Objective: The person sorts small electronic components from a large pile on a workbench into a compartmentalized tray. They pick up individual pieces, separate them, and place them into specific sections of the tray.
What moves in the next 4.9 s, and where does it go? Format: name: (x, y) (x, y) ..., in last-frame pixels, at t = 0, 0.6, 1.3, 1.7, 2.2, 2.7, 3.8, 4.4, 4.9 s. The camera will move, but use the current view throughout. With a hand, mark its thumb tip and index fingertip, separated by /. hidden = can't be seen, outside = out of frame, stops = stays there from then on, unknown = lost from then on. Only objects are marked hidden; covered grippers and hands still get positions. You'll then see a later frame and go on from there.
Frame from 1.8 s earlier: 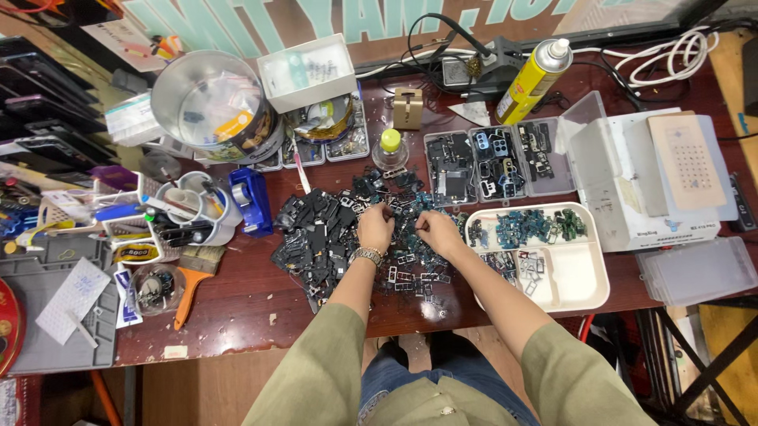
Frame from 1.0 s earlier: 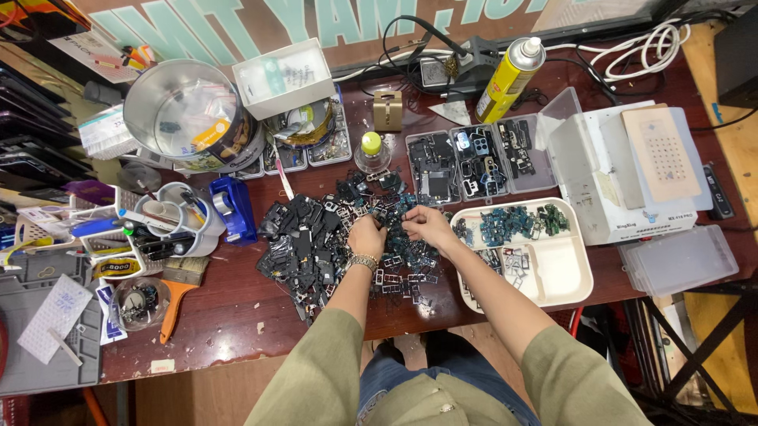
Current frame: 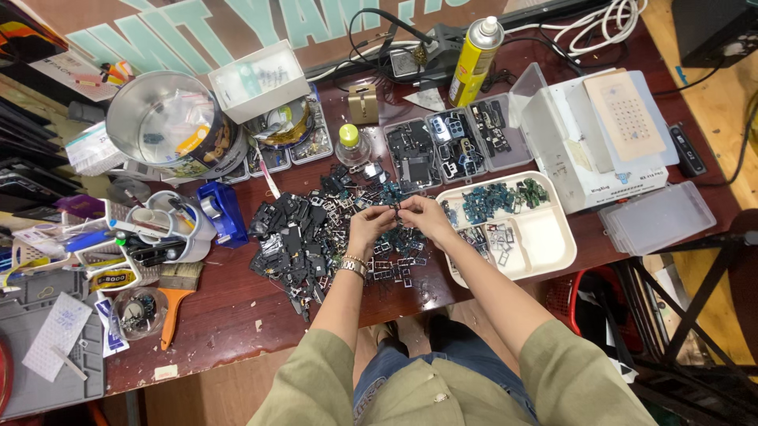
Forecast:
small black SIM tray: (396, 209) (464, 237) hidden hidden hidden hidden hidden hidden hidden
silver SIM tray frame: (406, 277) (406, 277) (406, 277) (394, 262) (384, 257) (381, 245) hidden hidden hidden
small dark SIM tray: hidden hidden hidden hidden hidden hidden (371, 224) (438, 227) (442, 227)
left hand: (390, 212)/(391, 210) (414, 218)/(417, 217) (397, 273)/(387, 259) (381, 259)/(370, 241) (368, 260)/(361, 241) (365, 244)/(363, 234) (371, 220)/(372, 218) (423, 218)/(427, 219) (391, 219)/(390, 210)
right hand: (401, 213)/(400, 210) (463, 244)/(465, 233) (411, 255)/(413, 245) (406, 260)/(397, 253) (398, 260)/(392, 253) (391, 256)/(389, 244) (385, 231)/(390, 228) (444, 231)/(447, 222) (441, 239)/(444, 226)

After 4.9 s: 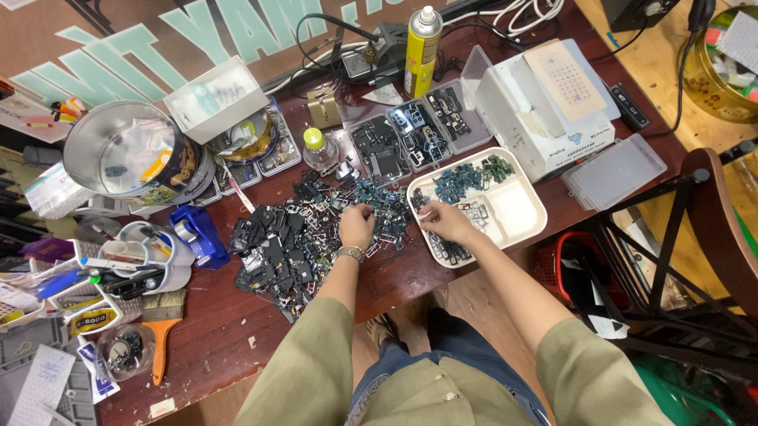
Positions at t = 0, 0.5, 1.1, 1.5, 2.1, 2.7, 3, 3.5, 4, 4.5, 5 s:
small green circuit board: hidden hidden hidden hidden hidden (372, 207) (396, 192) (481, 171) (500, 167) stops
left hand: (371, 215)/(369, 208) (382, 216)/(374, 213) (373, 218)/(373, 217) (359, 214)/(355, 211) (350, 215)/(343, 210) (369, 205)/(363, 205) (392, 196)/(392, 192) (441, 186)/(440, 183) (464, 184)/(462, 183) (413, 182)/(417, 182) (364, 223)/(355, 211)
right hand: (422, 227)/(423, 214) (416, 217)/(417, 210) (392, 201)/(394, 201) (409, 192)/(409, 187) (401, 196)/(398, 192) (396, 196)/(392, 194) (407, 189)/(402, 185) (487, 171)/(485, 166) (480, 177)/(475, 169) (438, 176)/(437, 171) (390, 198)/(388, 194)

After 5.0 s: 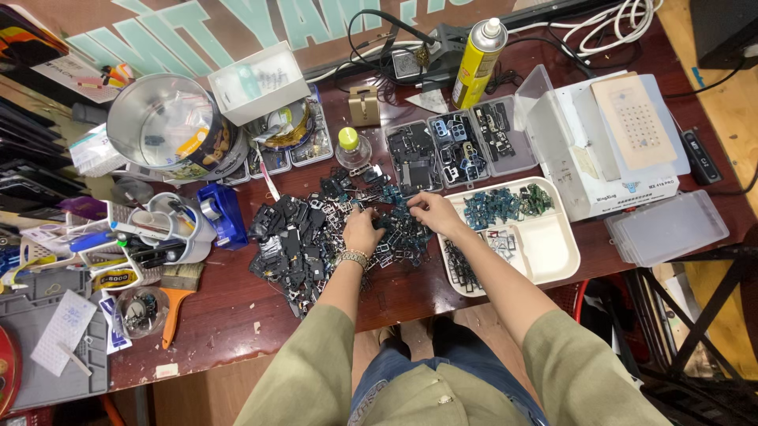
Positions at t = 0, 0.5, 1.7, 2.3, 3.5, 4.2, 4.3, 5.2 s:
small teal circuit board: hidden (367, 221) (376, 220) (394, 205) (487, 200) hidden hidden hidden
left hand: (381, 231)/(374, 218) (369, 234)/(364, 223) (375, 229)/(369, 221) (384, 210)/(386, 207) (471, 211)/(468, 209) (470, 222)/(469, 220) (457, 216)/(458, 218) (365, 232)/(354, 225)
right hand: (412, 211)/(410, 207) (401, 217)/(398, 211) (387, 221)/(385, 209) (400, 209)/(396, 196) (493, 209)/(490, 202) (480, 227)/(477, 222) (476, 236)/(473, 232) (407, 230)/(406, 221)

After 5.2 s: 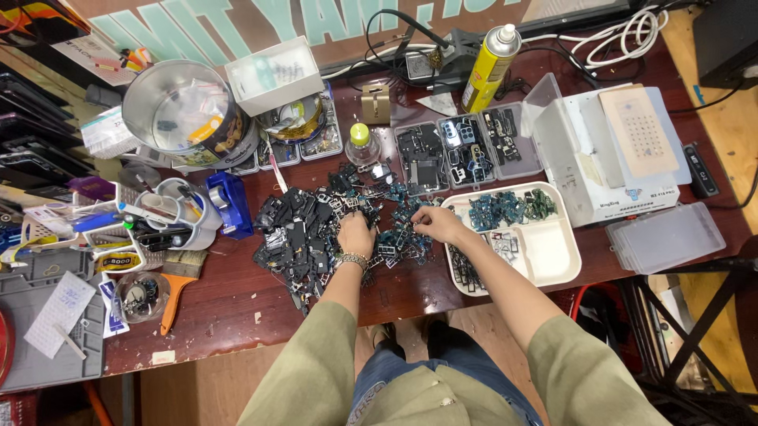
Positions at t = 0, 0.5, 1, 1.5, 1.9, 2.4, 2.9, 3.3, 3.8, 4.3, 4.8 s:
small dark green circuit board: hidden hidden hidden (356, 216) (370, 212) (428, 212) (525, 201) hidden hidden hidden hidden
left hand: (374, 229)/(363, 221) (357, 217)/(356, 217) (357, 218)/(346, 214) (356, 214)/(351, 214) (359, 211)/(355, 209) (423, 214)/(422, 211) (492, 214)/(490, 209) (503, 217)/(496, 210) (492, 212)/(490, 212) (429, 205)/(425, 205) (382, 234)/(377, 226)
right hand: (416, 230)/(416, 221) (387, 222)/(388, 214) (369, 224)/(376, 208) (367, 228)/(376, 211) (381, 207)/(383, 205) (435, 207)/(432, 203) (526, 205)/(526, 197) (513, 208)/(508, 204) (508, 216)/(503, 213) (463, 215)/(461, 208) (419, 223)/(417, 220)

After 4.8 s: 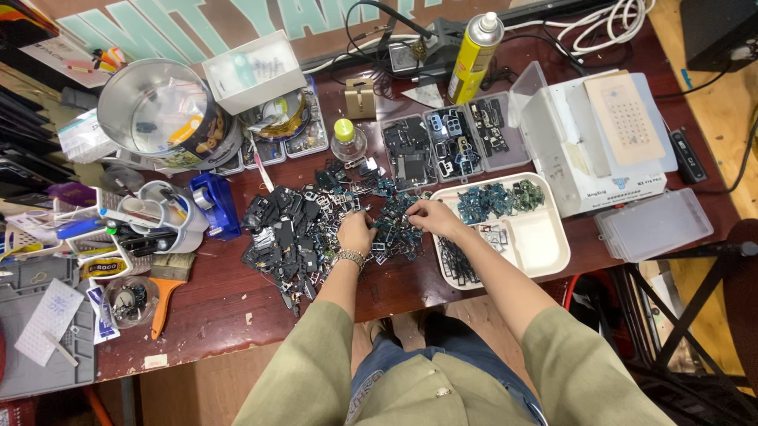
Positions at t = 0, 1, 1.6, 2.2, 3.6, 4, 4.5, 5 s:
small blue circuit board: hidden (385, 219) (440, 204) (472, 204) hidden hidden hidden hidden
small metal SIM tray: hidden hidden hidden hidden (328, 220) (348, 209) (380, 206) (458, 234)
left hand: (374, 231)/(369, 224) (389, 227)/(384, 222) (437, 206)/(436, 202) (452, 215)/(453, 212) (339, 226)/(328, 221) (341, 210)/(340, 209) (372, 203)/(373, 201) (440, 218)/(443, 219)
right hand: (411, 220)/(409, 216) (412, 205)/(412, 206) (444, 206)/(441, 206) (471, 215)/(467, 200) (378, 218)/(377, 210) (365, 214)/(362, 207) (387, 205)/(385, 202) (463, 239)/(463, 237)

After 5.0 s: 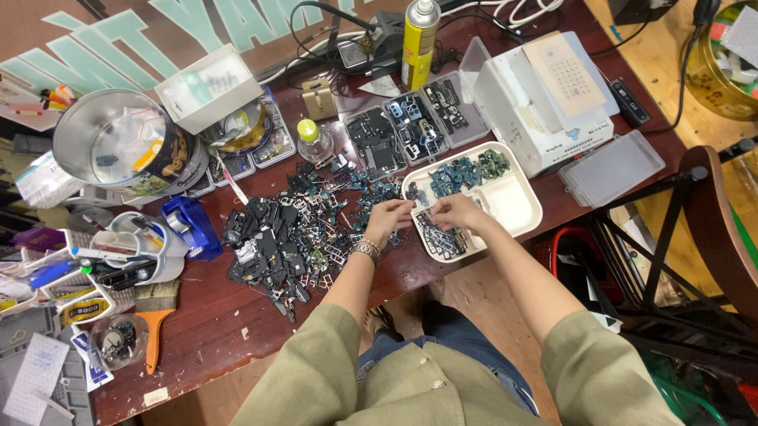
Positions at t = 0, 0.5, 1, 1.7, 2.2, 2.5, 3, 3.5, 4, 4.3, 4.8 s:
tiny silver component: hidden hidden (403, 198) (395, 184) (394, 189) (382, 194) (383, 185) (425, 181) hidden hidden hidden
thin dark metal frame: hidden hidden hidden hidden (369, 213) (362, 207) (372, 198) (400, 182) (414, 187) (434, 208) hidden
left hand: (409, 205)/(411, 205) (370, 224)/(363, 219) (380, 219)/(370, 216) (376, 216)/(370, 211) (369, 215)/(362, 215) (360, 207)/(358, 208) (365, 195)/(366, 195) (397, 183)/(397, 181) (411, 186)/(409, 184) (409, 189)/(410, 190) (384, 221)/(378, 215)
right hand: (433, 220)/(434, 218) (397, 212)/(395, 202) (403, 204)/(402, 199) (394, 188)/(396, 188) (395, 195)/(395, 195) (383, 197)/(386, 198) (385, 191)/(385, 187) (426, 191)/(425, 182) (418, 184)/(417, 183) (438, 212)/(436, 207) (404, 202)/(406, 199)

